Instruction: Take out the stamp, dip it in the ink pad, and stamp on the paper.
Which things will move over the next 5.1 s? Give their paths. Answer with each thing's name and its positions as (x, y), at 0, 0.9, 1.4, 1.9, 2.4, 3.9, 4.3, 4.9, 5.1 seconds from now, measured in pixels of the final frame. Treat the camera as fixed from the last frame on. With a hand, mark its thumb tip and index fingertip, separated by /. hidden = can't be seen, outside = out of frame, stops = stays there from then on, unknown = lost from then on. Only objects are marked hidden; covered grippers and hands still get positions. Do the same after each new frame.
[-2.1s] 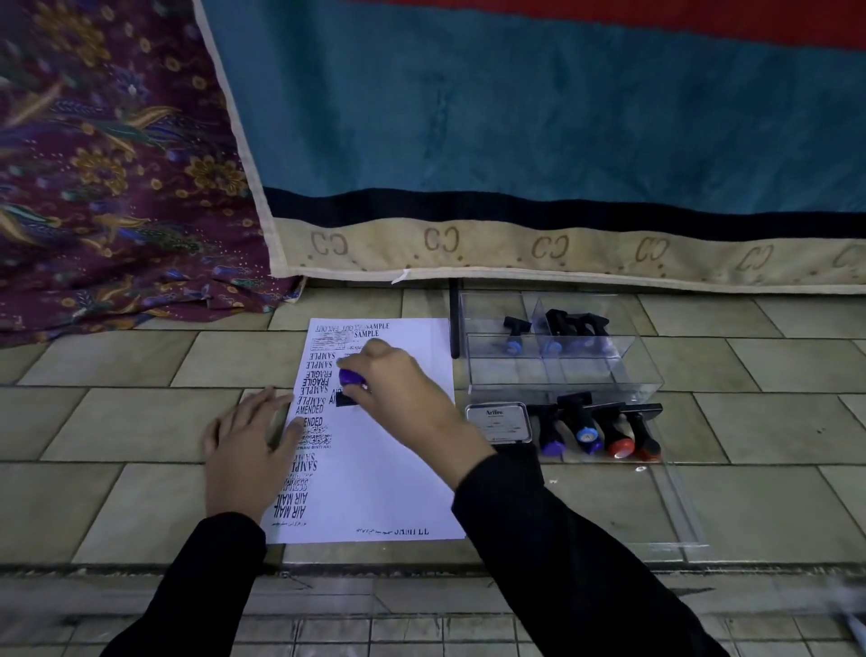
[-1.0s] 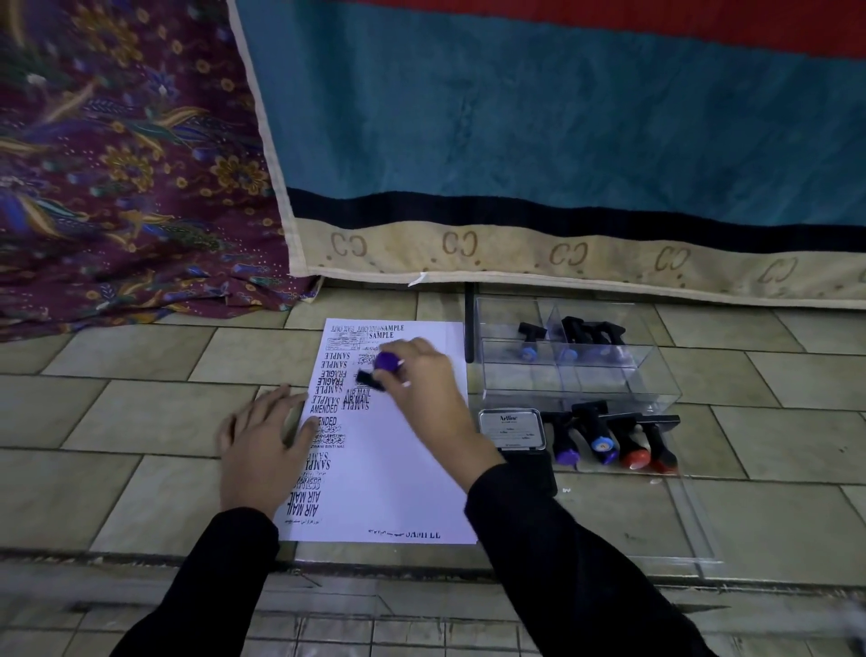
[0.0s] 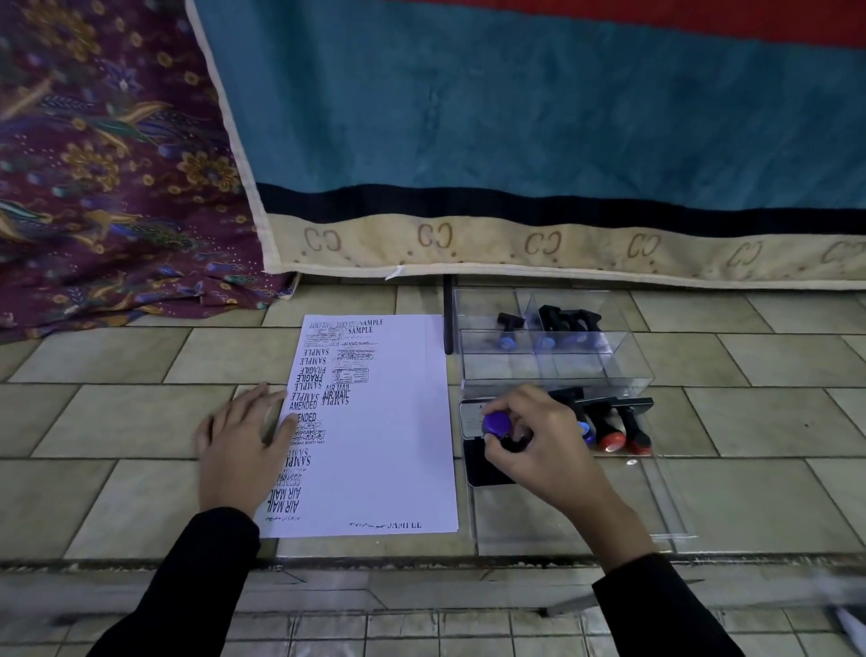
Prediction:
black stamp with purple cap: (495, 432) (490, 436) (339, 384) (319, 393) (315, 394) (572, 467) (570, 474) (572, 486) (575, 499)
right hand: (489, 437)/(484, 418) (488, 438)/(484, 421) (343, 379)/(341, 354) (324, 389)/(325, 372) (327, 389)/(326, 382) (565, 488)/(575, 464) (561, 501)/(579, 480) (568, 513)/(584, 495) (552, 460)/(575, 450)

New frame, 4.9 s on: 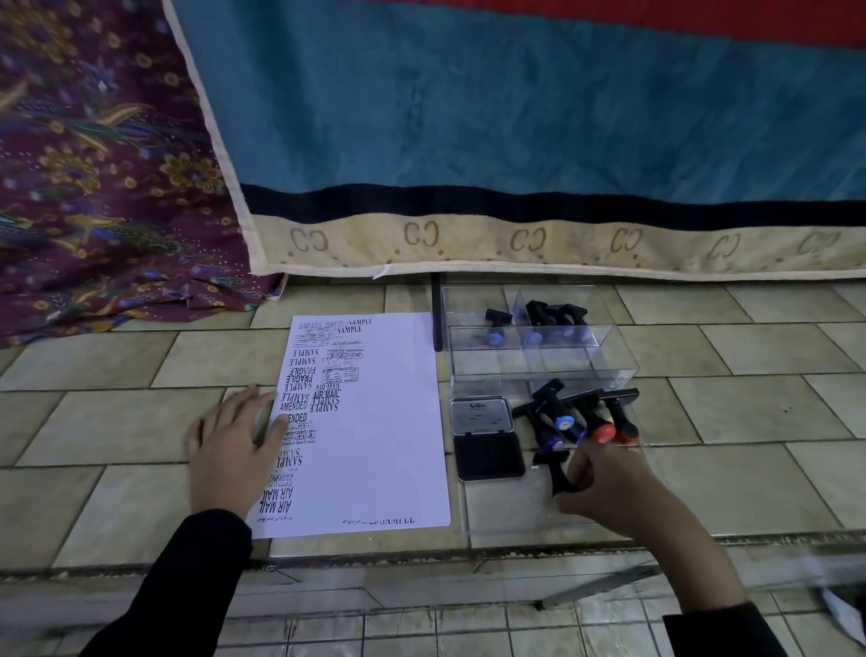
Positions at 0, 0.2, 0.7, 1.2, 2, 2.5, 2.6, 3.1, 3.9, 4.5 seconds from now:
black stamp with blue cap: (497, 326) (497, 326) (497, 326) (490, 323) (481, 386) (485, 431) (483, 434) (480, 433) (339, 398) (319, 402)
right hand: (558, 504)/(573, 485) (541, 451)/(563, 441) (496, 313)/(505, 313) (502, 311)/(503, 306) (486, 386)/(474, 353) (488, 436)/(477, 416) (483, 438)/(474, 418) (482, 432)/(478, 424) (350, 390)/(337, 379) (337, 391)/(322, 383)

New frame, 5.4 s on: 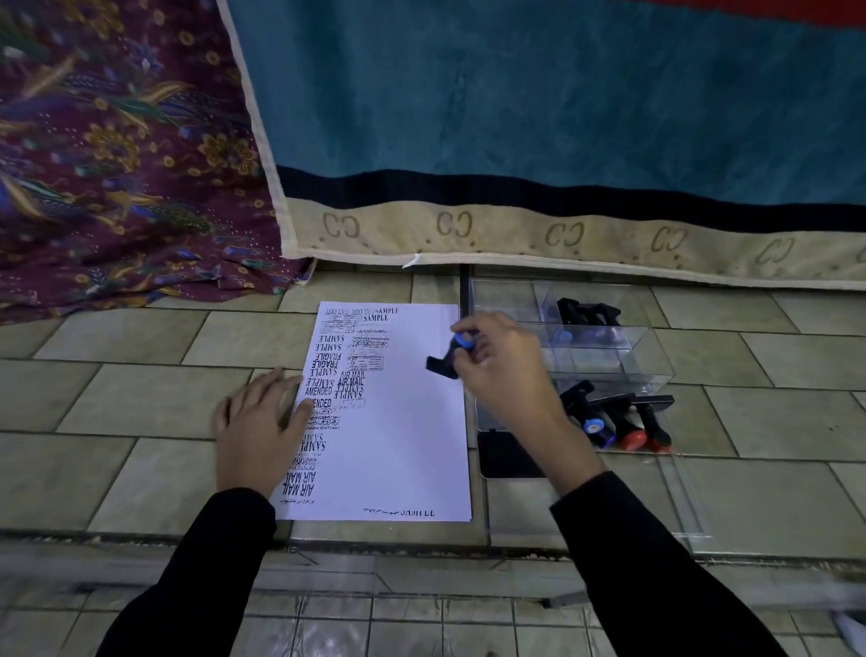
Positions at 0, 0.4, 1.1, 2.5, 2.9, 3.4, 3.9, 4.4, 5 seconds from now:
black stamp with blue cap: (452, 355) (513, 420) (504, 432) (348, 403) (344, 404) (342, 403) (429, 354) (639, 420) (615, 473)
right hand: (465, 350)/(455, 333) (520, 425)/(512, 409) (503, 434)/(495, 417) (360, 393)/(351, 386) (357, 393)/(345, 390) (379, 410)/(349, 403) (447, 363)/(435, 342) (637, 437)/(652, 433) (614, 501)/(631, 493)

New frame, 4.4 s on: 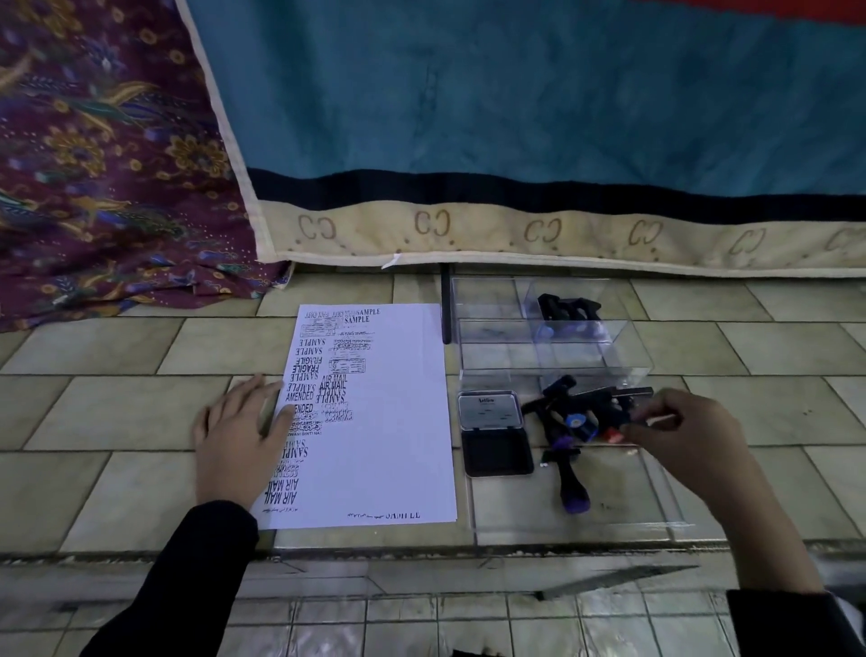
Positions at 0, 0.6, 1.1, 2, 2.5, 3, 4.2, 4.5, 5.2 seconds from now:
black stamp with blue cap: (620, 413) (598, 466) (598, 468) stops
black stamp with purple cap: (559, 312) (559, 312) (559, 312) (553, 308) (547, 284) (495, 413) (354, 409) (335, 406) (328, 408)
right hand: (618, 430)/(632, 426) (597, 494)/(613, 485) (588, 478)/(621, 477) (558, 313)/(570, 313) (545, 281)/(549, 273) (488, 421)/(488, 390) (350, 409)/(347, 382) (333, 404)/(328, 378) (330, 402)/(327, 387)

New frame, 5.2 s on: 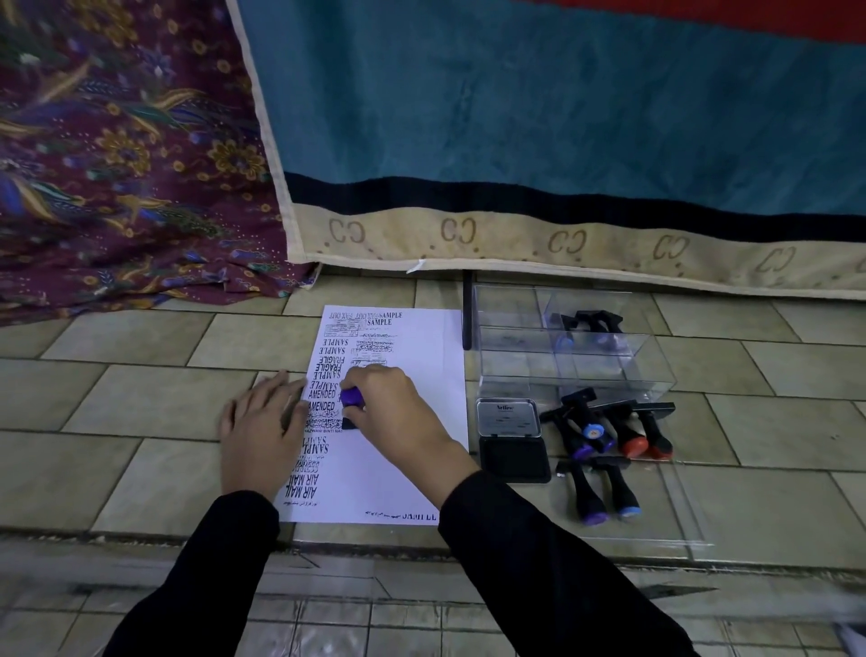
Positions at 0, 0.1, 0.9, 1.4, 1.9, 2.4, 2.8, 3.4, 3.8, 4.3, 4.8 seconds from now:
black stamp with purple cap: (350, 406) (353, 413) (514, 429) (513, 431) (483, 417) (357, 412) (349, 415) (349, 421) (390, 378) (607, 393) (620, 445)
right hand: (352, 401)/(350, 387) (355, 411)/(349, 394) (506, 433)/(506, 416) (507, 436)/(508, 422) (472, 417)/(471, 397) (356, 412)/(348, 386) (348, 414)/(341, 387) (351, 420)/(343, 398) (388, 383)/(389, 352) (606, 407)/(619, 392) (608, 465)/(624, 442)

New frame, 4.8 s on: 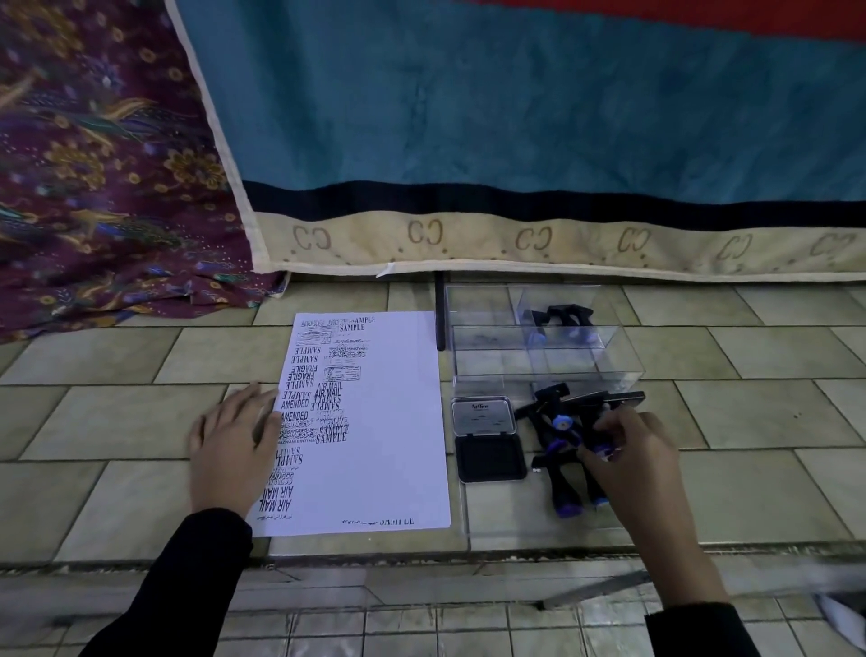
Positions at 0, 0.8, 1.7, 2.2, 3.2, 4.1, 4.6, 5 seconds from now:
black stamp with light blue cap: (539, 326) (539, 326) (547, 293) (492, 375) (488, 439) (320, 431) (313, 437) (312, 437)
right hand: (582, 457)/(596, 433) (560, 313)/(555, 313) (553, 301)/(563, 291) (490, 381)/(494, 358) (484, 446)/(475, 420) (322, 423)/(318, 415) (313, 424)/(316, 419) (318, 423)/(320, 427)

